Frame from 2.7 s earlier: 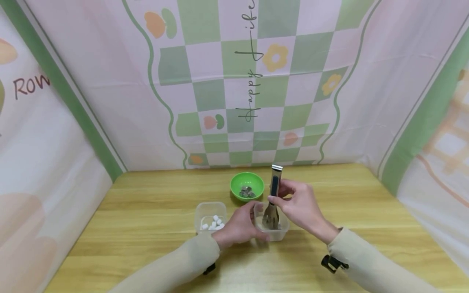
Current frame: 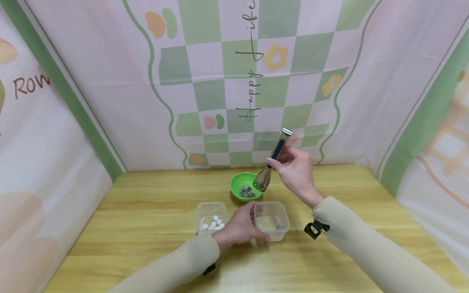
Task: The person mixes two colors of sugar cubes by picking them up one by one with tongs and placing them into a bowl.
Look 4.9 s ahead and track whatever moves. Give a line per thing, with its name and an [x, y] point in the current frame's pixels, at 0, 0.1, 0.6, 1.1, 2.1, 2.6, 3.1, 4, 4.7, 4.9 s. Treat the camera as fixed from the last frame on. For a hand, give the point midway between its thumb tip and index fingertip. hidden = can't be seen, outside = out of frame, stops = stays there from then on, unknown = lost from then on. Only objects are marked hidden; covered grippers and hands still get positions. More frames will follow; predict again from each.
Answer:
metal tongs with dark grip: [273, 160] [272, 160] [267, 159] [274, 162] [279, 196] [274, 195] stops
right hand: [280, 157] [279, 157] [274, 157] [280, 161] [284, 195] [280, 196] stops

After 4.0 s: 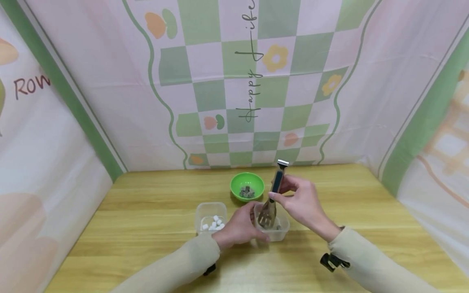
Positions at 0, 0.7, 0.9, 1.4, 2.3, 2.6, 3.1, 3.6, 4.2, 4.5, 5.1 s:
metal tongs with dark grip: [274, 194] [274, 195] [273, 196] [273, 196] [283, 187] [287, 179] [287, 167] [277, 158] [266, 154] [263, 156] [270, 161]
right hand: [281, 191] [281, 193] [279, 194] [279, 196] [288, 185] [293, 179] [294, 164] [283, 155] [273, 152] [270, 154] [277, 159]

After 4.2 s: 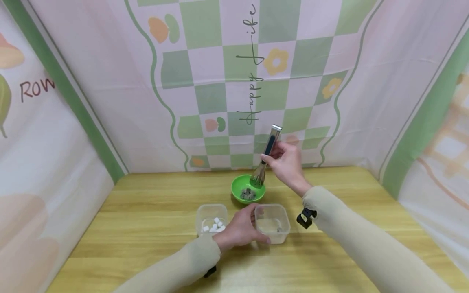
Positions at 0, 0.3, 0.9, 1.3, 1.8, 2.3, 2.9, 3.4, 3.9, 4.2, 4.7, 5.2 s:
metal tongs with dark grip: [267, 155] [264, 158] [271, 162] [279, 168] [286, 176] [282, 192] [277, 201] [275, 200] [275, 200] [276, 201] [276, 200] [281, 193]
right hand: [273, 154] [270, 156] [277, 160] [284, 166] [293, 175] [287, 192] [282, 201] [281, 200] [281, 198] [282, 200] [282, 200] [286, 193]

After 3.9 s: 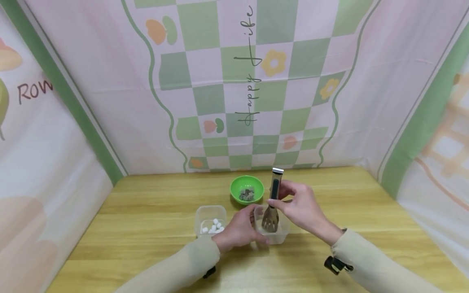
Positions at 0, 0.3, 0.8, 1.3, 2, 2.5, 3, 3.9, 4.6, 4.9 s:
metal tongs with dark grip: [273, 200] [275, 201] [275, 201] [280, 194] [279, 168] [273, 164] [266, 162] [274, 167] [289, 176] [289, 180]
brown sugar cube: hidden hidden hidden [271, 225] [267, 200] [263, 194] [255, 191] hidden hidden hidden
right hand: [279, 198] [280, 201] [281, 201] [285, 194] [285, 168] [279, 162] [273, 160] [280, 165] [296, 174] [297, 178]

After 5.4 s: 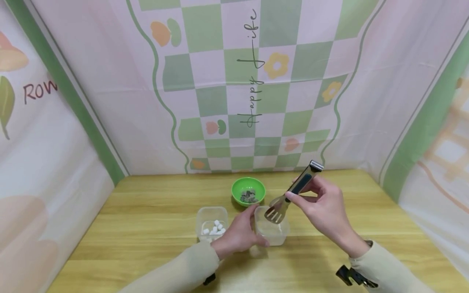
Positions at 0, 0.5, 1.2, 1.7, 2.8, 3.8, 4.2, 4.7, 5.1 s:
metal tongs with dark grip: [294, 192] [296, 197] [310, 199] [323, 198] [349, 203] [353, 219] [352, 224] [350, 225] [348, 225]
clear plastic container: [272, 225] [272, 225] [276, 226] [278, 226] [282, 226] [288, 226] [290, 225] [292, 223] [294, 222]
left hand: [274, 223] [274, 222] [278, 223] [280, 224] [283, 223] [290, 222] [292, 222] unknown
right hand: [300, 190] [303, 194] [316, 196] [331, 195] [357, 201] [360, 215] [358, 218] [356, 219] [355, 220]

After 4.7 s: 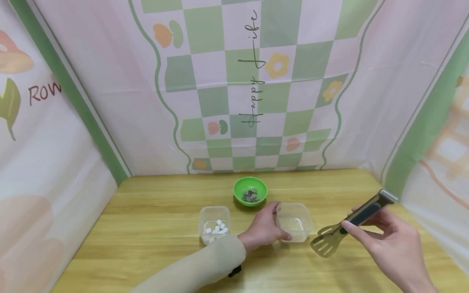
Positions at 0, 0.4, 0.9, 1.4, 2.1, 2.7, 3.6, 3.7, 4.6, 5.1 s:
metal tongs with dark grip: [352, 223] [350, 223] [349, 226] [348, 227] [337, 225] [318, 212] [290, 187] [288, 185] [258, 180] [240, 183]
right hand: [358, 217] [356, 218] [354, 220] [353, 221] [342, 219] [320, 207] [295, 185] [293, 183] [263, 179] [245, 182]

